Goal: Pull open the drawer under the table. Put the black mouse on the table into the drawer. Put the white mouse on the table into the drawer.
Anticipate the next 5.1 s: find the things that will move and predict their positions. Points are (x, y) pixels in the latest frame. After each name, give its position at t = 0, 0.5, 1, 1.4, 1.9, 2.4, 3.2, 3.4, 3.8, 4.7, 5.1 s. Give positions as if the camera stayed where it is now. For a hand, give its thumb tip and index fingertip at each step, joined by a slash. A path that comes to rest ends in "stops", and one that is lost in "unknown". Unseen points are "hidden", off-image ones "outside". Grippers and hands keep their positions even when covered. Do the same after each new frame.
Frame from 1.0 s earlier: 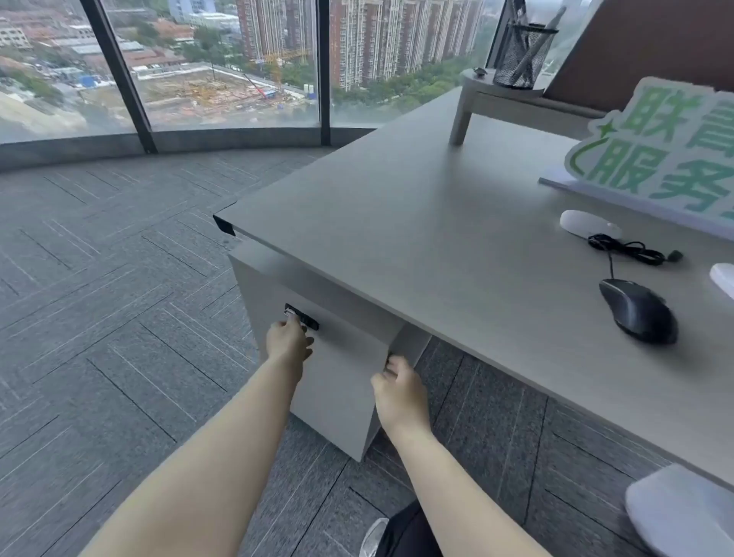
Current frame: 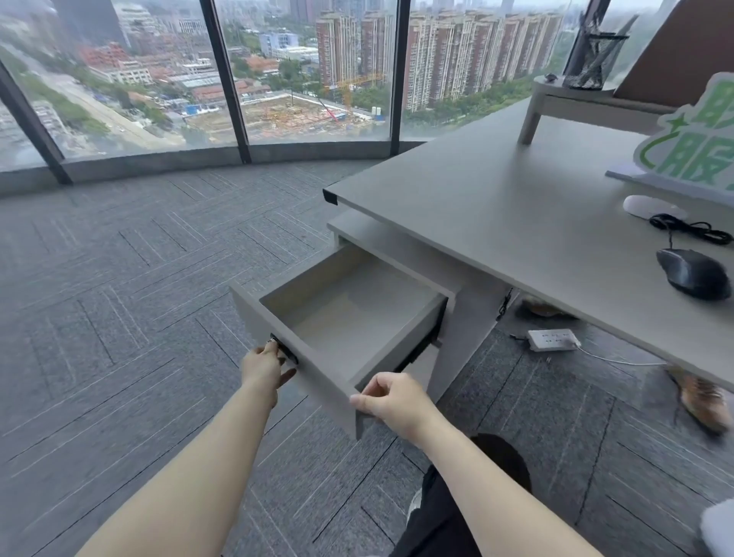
grey cabinet drawer: (338, 327) (318, 349) (309, 336) stops
black wired mouse: (694, 273) (694, 273) (694, 273) (704, 268) (689, 255) (493, 109) (331, 310) (335, 315) (330, 328) stops
black wired mouse with silver trim: hidden hidden outside outside outside (702, 89) (376, 303) (376, 312) (385, 324) stops
pinkish white mouse: (654, 209) (654, 209) (654, 209) (654, 209) (654, 209) (654, 209) (654, 209) (654, 209) (654, 209) (669, 212) (649, 214)
left hand: (274, 344)/(274, 347) (213, 379)/(212, 382) (520, 270)/(525, 268) outside/(697, 242) (704, 279)/(699, 253) (512, 132)/(497, 84) (338, 321)/(326, 306) (345, 326)/(328, 312) (364, 265)/(363, 255) (682, 231)/(679, 200) (661, 224)/(639, 204)
right hand: (348, 400)/(363, 408) (309, 432)/(320, 442) (619, 280)/(603, 277) outside outside (637, 129)/(652, 89) (378, 312)/(375, 298) (386, 319)/(382, 306) (401, 264)/(393, 260) outside outside

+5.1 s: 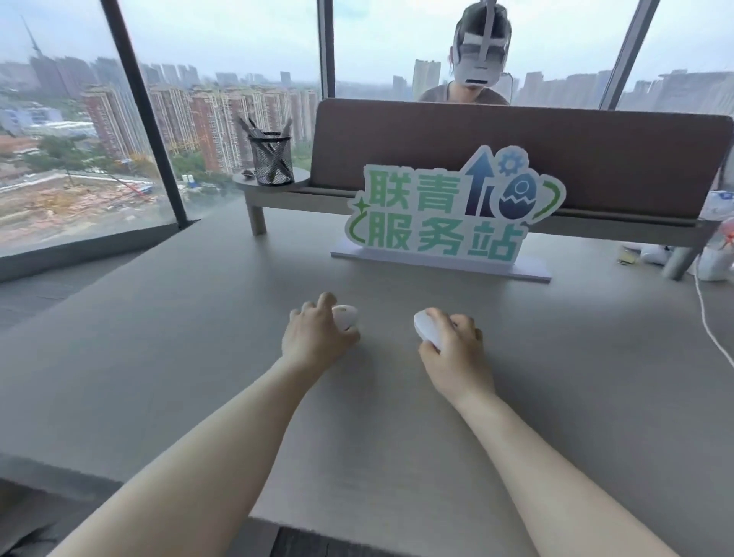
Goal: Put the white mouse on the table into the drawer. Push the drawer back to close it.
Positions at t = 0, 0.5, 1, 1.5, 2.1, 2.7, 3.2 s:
pinkish white mouse: (341, 317) outside outside outside outside outside hidden
white wireless mouse: (430, 328) outside outside outside outside stops
left hand: (352, 327)/(334, 305) outside outside outside outside outside outside/(16, 539)
right hand: (433, 345)/(428, 316) outside outside outside outside outside outside/(168, 510)

